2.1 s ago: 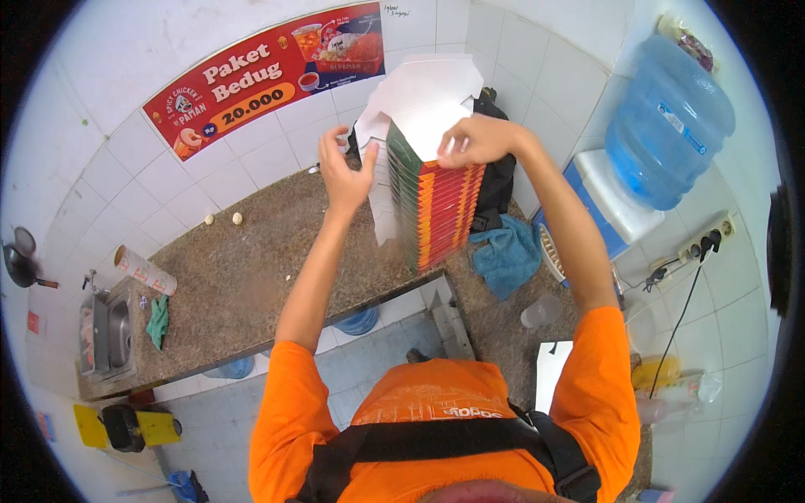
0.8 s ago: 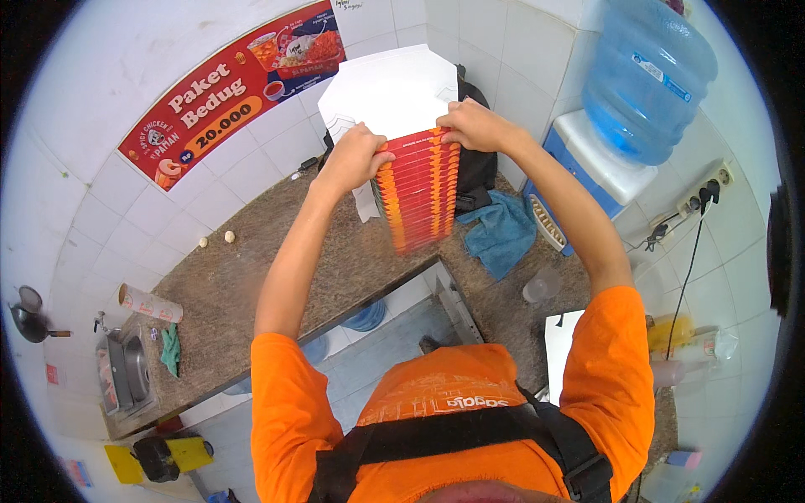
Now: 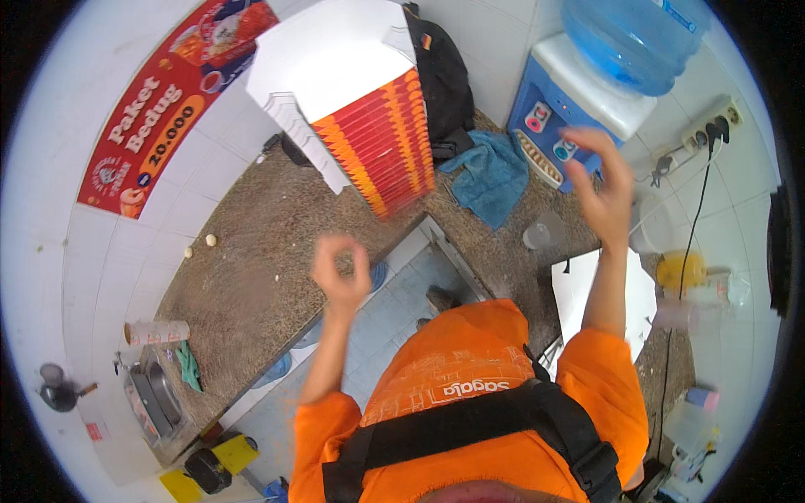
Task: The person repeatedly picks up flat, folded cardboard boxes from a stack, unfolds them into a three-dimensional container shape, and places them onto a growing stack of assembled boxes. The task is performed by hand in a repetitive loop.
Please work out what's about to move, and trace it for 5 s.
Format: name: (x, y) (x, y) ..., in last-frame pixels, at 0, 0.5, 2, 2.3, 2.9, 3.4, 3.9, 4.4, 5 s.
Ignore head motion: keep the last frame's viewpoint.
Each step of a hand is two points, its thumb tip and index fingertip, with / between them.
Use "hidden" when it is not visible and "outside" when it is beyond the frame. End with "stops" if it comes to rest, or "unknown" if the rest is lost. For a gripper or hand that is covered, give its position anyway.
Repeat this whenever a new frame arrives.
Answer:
red and green cardboard food box: (604, 302) (607, 308) (700, 285) (614, 225) (434, 314) (449, 315) (432, 306) (312, 275) (380, 273)
left hand: (359, 245)/(352, 242) (404, 369)/(400, 365) (424, 313)/(423, 307) (463, 304)/(451, 270) (427, 329)/(434, 336) (446, 311)/(452, 321) (415, 300)/(408, 294) (358, 332)/(340, 323) (362, 334)/(331, 316)
right hand: (569, 159)/(572, 135) (557, 325)/(577, 292) (705, 321)/(711, 312) (630, 310)/(629, 297) (483, 299)/(467, 284) (455, 285)/(453, 277) (446, 275)/(457, 280) (371, 335)/(363, 332) (375, 317)/(366, 297)

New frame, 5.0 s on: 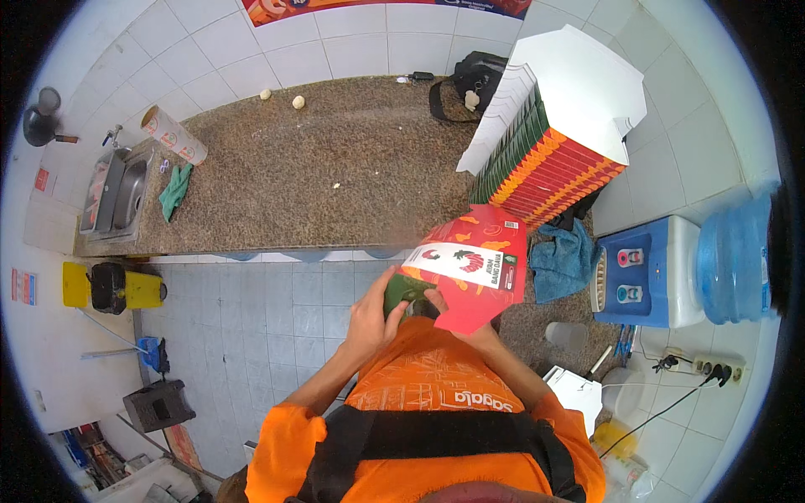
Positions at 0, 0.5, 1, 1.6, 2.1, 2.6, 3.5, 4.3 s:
red and green cardboard food box: (463, 270) (479, 270) (421, 270) (465, 302) (415, 306) (450, 314) (468, 291) (522, 312)
left hand: (402, 305)/(389, 268) (438, 286)/(416, 241) (361, 267)/(387, 274) (408, 338)/(416, 334) (404, 332)/(407, 335) (435, 332)/(434, 339) (431, 314)/(435, 315) (509, 321)/(515, 285)
right hand: (425, 300)/(431, 277) (438, 272)/(434, 258) (484, 321)/(477, 311) (466, 329)/(463, 319) (495, 310)/(501, 308) (458, 315)/(458, 300) (474, 304)/(474, 299) (534, 311)/(521, 300)

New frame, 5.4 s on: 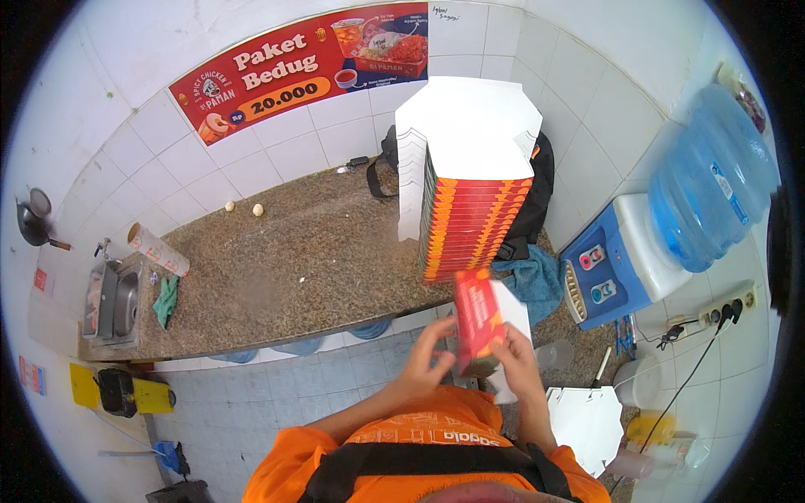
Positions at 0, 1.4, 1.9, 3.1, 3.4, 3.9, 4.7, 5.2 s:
red and green cardboard food box: (488, 329) (444, 356) (452, 292) (477, 123) (475, 127) (479, 136) (480, 126) (475, 137)
left hand: (450, 347)/(448, 314) (412, 344)/(416, 347) (408, 317)/(407, 306) (428, 174)/(426, 170) (446, 189)/(445, 185) (436, 176)/(427, 166) (420, 136)/(422, 129) (473, 202)/(465, 175)
right hand: (489, 346)/(484, 335) (484, 349)/(476, 348) (497, 377)/(498, 353) (510, 167)/(514, 162) (517, 170)/(518, 164) (490, 186)/(494, 182) (435, 157)/(458, 165) (517, 195)/(526, 184)

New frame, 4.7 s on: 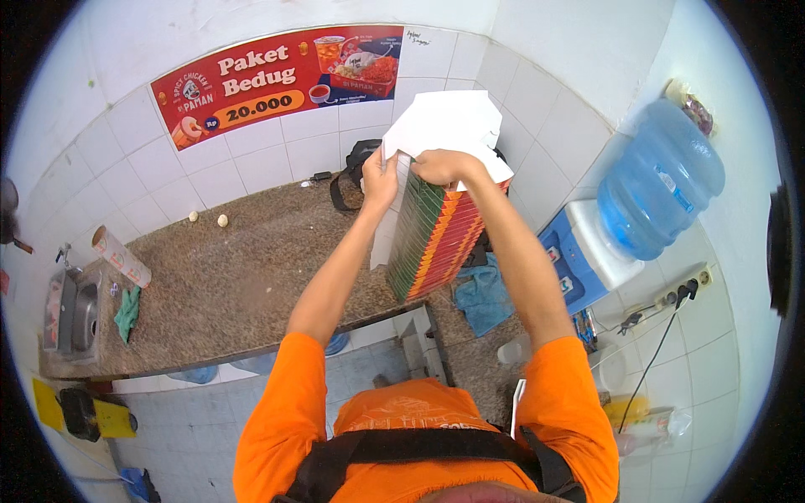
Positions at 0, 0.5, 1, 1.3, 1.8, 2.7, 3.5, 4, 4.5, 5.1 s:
red and green cardboard food box: (518, 402) (518, 402) (518, 402) (518, 402) (518, 402) (562, 417) (595, 395) (555, 334) (468, 367) (448, 383)
left hand: (395, 147)/(396, 142) (445, 205)/(438, 182) (423, 193)/(416, 184) (421, 201)/(427, 168) (377, 395)/(376, 391) (351, 408)/(348, 409) (368, 401)/(365, 403) (477, 360)/(482, 321) (421, 394)/(414, 401) (433, 397)/(434, 408)
right hand: (407, 168)/(426, 176) (482, 201)/(489, 192) (477, 193)/(482, 194) (470, 204)/(470, 182) (438, 315)/(441, 299) (517, 408)/(531, 406) (598, 409)/(603, 406) (577, 406)/(575, 404) (487, 390)/(484, 378) (450, 386)/(453, 393)

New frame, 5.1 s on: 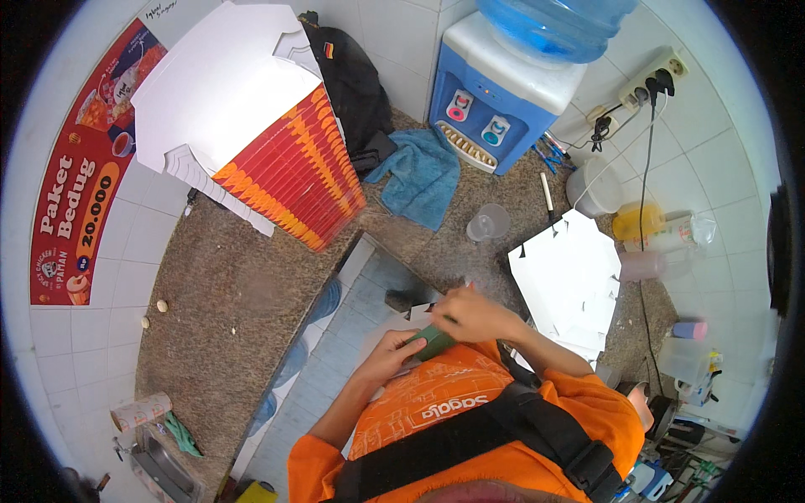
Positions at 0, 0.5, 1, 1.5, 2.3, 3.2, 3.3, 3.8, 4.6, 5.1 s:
red and green cardboard food box: (421, 337) (346, 302) (347, 332) (374, 339) (361, 346) (325, 410) (330, 409) (318, 398) (329, 402) (335, 412)
left hand: (424, 340)/(434, 343) (371, 329)/(350, 305) (400, 338)/(386, 310) (391, 321)/(366, 298) (371, 324)/(342, 305) (377, 383)/(379, 370) (378, 379)/(383, 367) (384, 366)/(394, 359) (385, 355)/(396, 360) (390, 355)/(397, 356)
right hand: (432, 322)/(442, 322) (418, 297)/(418, 302) (421, 300)/(398, 294) (404, 307)/(408, 285) (402, 309)/(389, 290) (424, 328)/(419, 322) (422, 332)/(417, 326) (419, 316)/(405, 315) (380, 337)/(381, 330) (380, 347)/(383, 341)

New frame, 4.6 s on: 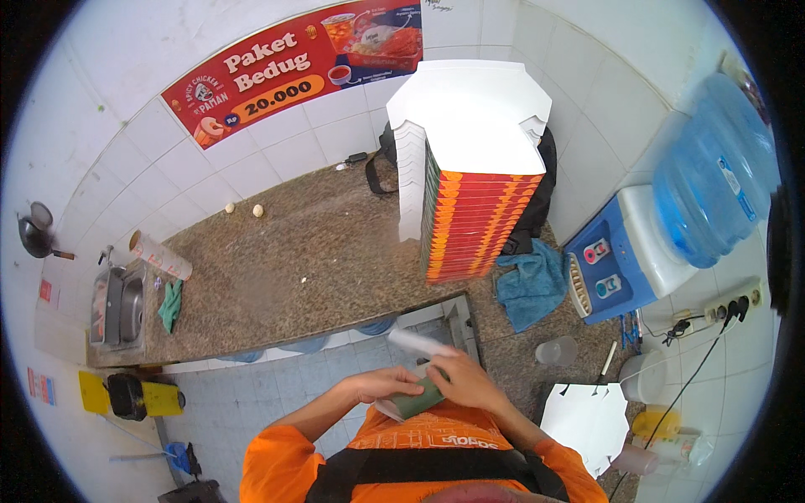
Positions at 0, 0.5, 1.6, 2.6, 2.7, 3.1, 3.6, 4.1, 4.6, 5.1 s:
red and green cardboard food box: (418, 377) (409, 389) (460, 348) (470, 330) (452, 327) (441, 334) (441, 384) (439, 368) (431, 288) (478, 90)
left hand: (422, 390)/(424, 400) (425, 393)/(425, 399) (450, 360)/(436, 325) (408, 330)/(418, 317) (387, 316)/(411, 321) (398, 335)/(409, 333) (403, 387)/(415, 354) (404, 355)/(407, 353) (376, 327)/(377, 301) (427, 172)/(429, 159)
right hand: (431, 374)/(435, 370) (425, 381)/(428, 379) (469, 344)/(456, 347) (471, 373)/(463, 361) (478, 389)/(466, 383) (484, 366)/(479, 364) (490, 370)/(481, 355) (486, 355)/(479, 355) (485, 390)/(491, 358) (506, 152)/(509, 145)

